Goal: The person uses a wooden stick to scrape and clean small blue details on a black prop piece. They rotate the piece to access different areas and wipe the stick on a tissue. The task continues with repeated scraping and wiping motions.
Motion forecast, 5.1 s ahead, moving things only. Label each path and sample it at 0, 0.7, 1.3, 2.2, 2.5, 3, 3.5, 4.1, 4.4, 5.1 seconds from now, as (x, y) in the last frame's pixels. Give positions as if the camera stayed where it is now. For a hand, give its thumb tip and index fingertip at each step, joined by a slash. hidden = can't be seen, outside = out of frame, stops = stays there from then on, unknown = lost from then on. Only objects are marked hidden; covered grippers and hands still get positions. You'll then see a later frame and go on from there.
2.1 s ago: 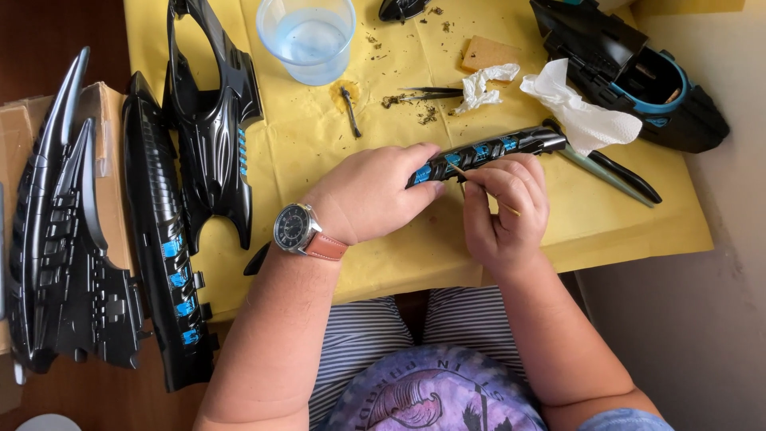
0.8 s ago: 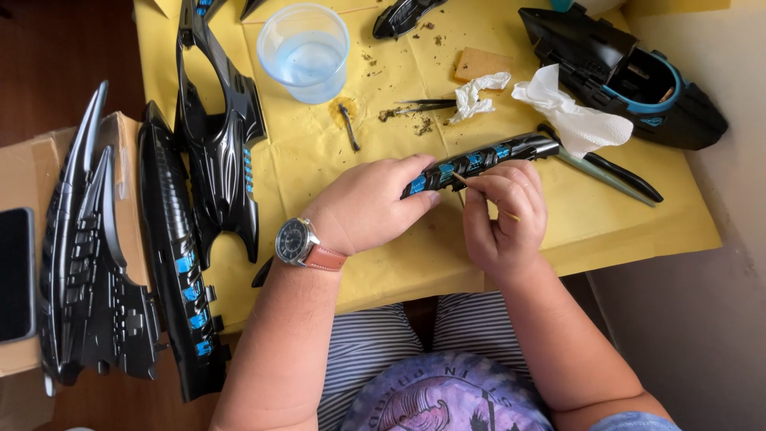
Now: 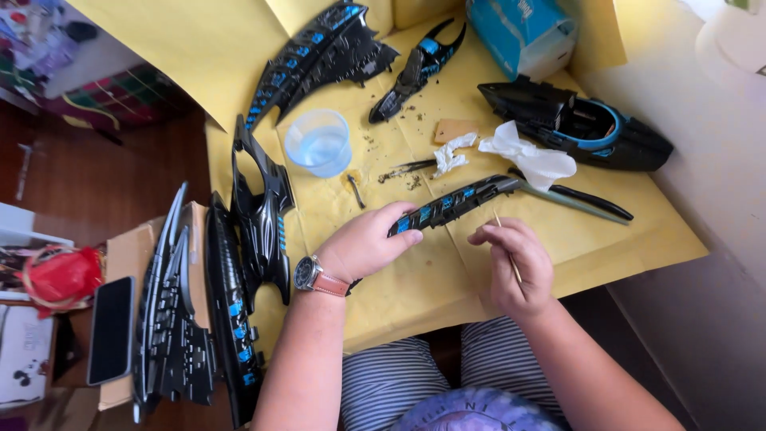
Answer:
long black prop piece with blue details: (407, 221) (401, 226) (377, 245) (338, 193) (356, 190) (380, 252) (384, 267) stops
thin wooden stick: (509, 251) (586, 234) hidden hidden (497, 218) (469, 243) (455, 276) (421, 275) stops
left hand: (416, 234)/(418, 207) (418, 244)/(411, 206) (420, 268)/(410, 242) (356, 195)/(339, 174) (353, 164)/(358, 160) (381, 219)/(375, 222) (376, 231)/(368, 234) stops
right hand: (498, 243)/(481, 231) (570, 259)/(554, 238) (464, 278)/(450, 215) (421, 293)/(422, 248) (478, 252)/(472, 201) (464, 248)/(458, 237) (449, 280)/(441, 275) (433, 276)/(424, 279) stops

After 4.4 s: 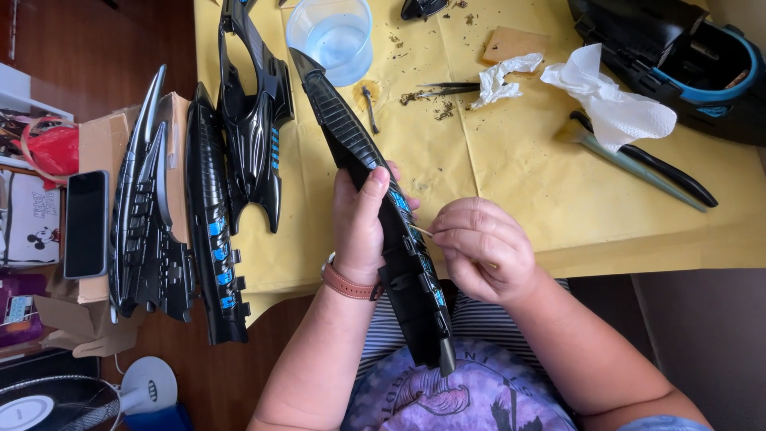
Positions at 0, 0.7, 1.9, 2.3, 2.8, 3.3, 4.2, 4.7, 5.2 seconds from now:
thin wooden stick: (429, 233) (432, 237) (463, 241) (463, 242) (447, 240) (452, 245) (456, 245) (462, 248) (470, 238)
right hand: (446, 239)/(432, 238) (446, 240)/(432, 240) (460, 241)/(446, 241) (457, 239)/(444, 242) (454, 243)/(438, 240) (456, 244)/(440, 244) (455, 245)/(437, 242) (461, 248)/(442, 247) (463, 235)/(446, 242)

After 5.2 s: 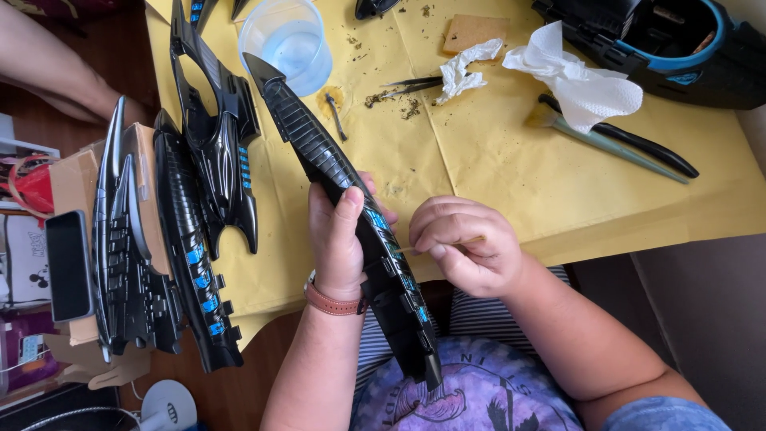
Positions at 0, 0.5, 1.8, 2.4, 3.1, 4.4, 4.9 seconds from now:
long black prop piece with blue details: (367, 221) (368, 224) (374, 204) (372, 204) (349, 214) (337, 217) (341, 218)
thin wooden stick: (440, 244) (446, 245) (436, 233) (438, 238) (483, 187) (402, 308) (405, 308)
left hand: (356, 186)/(348, 179) (356, 189)/(352, 179) (392, 208)/(372, 172) (390, 209)/(373, 176) (341, 215)/(352, 171) (325, 223)/(347, 173) (326, 223)/(348, 173)
right hand: (431, 243)/(417, 250) (429, 246)/(414, 254) (420, 236)/(418, 246) (420, 239)/(421, 250) (487, 178)/(469, 189) (408, 313)/(393, 303) (410, 313)/(395, 303)

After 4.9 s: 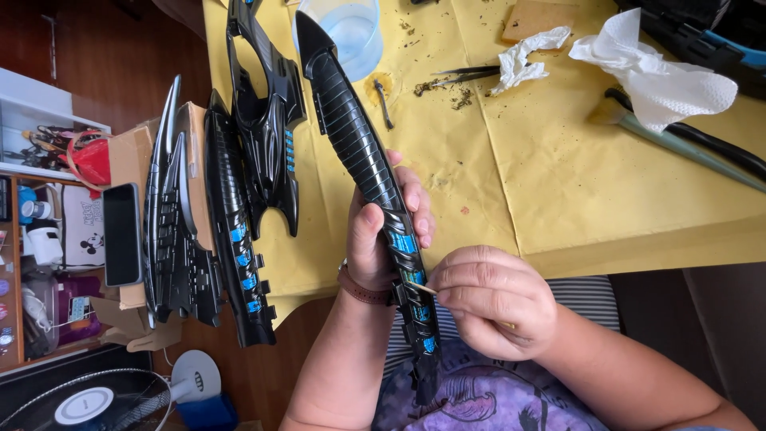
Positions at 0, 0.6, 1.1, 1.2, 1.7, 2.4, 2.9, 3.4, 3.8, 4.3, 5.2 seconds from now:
long black prop piece with blue details: (388, 206) (388, 205) (384, 207) (386, 208) (380, 210) (371, 209) (383, 195) (382, 195) (390, 201) (386, 202) (392, 192)
thin wooden stick: (457, 302) (457, 292) hidden hidden hidden (498, 149) stops
small crumpled white tissue: (523, 60) (523, 60) (523, 60) (523, 60) (509, 68) (486, 203) (421, 248) (438, 242) (474, 254) (460, 255) (438, 251)
left hand: (374, 209)/(397, 160) (374, 207)/(397, 158) (370, 201)/(386, 154) (371, 204)/(385, 156) (367, 199)/(376, 159) (365, 200)/(375, 174) (390, 189)/(386, 174) (401, 187)/(386, 177) (397, 190)/(388, 174) (392, 190)/(384, 174) (409, 191)/(393, 170)
right hand: (456, 308)/(440, 296) (452, 296)/(437, 287) (518, 163)/(531, 164) (516, 146)/(528, 140) (532, 80)/(524, 61) (484, 198)/(502, 180) (421, 257)/(435, 255) (442, 244)/(455, 244) (468, 244)/(476, 234) (461, 244)/(467, 246) (437, 255)/(450, 254)

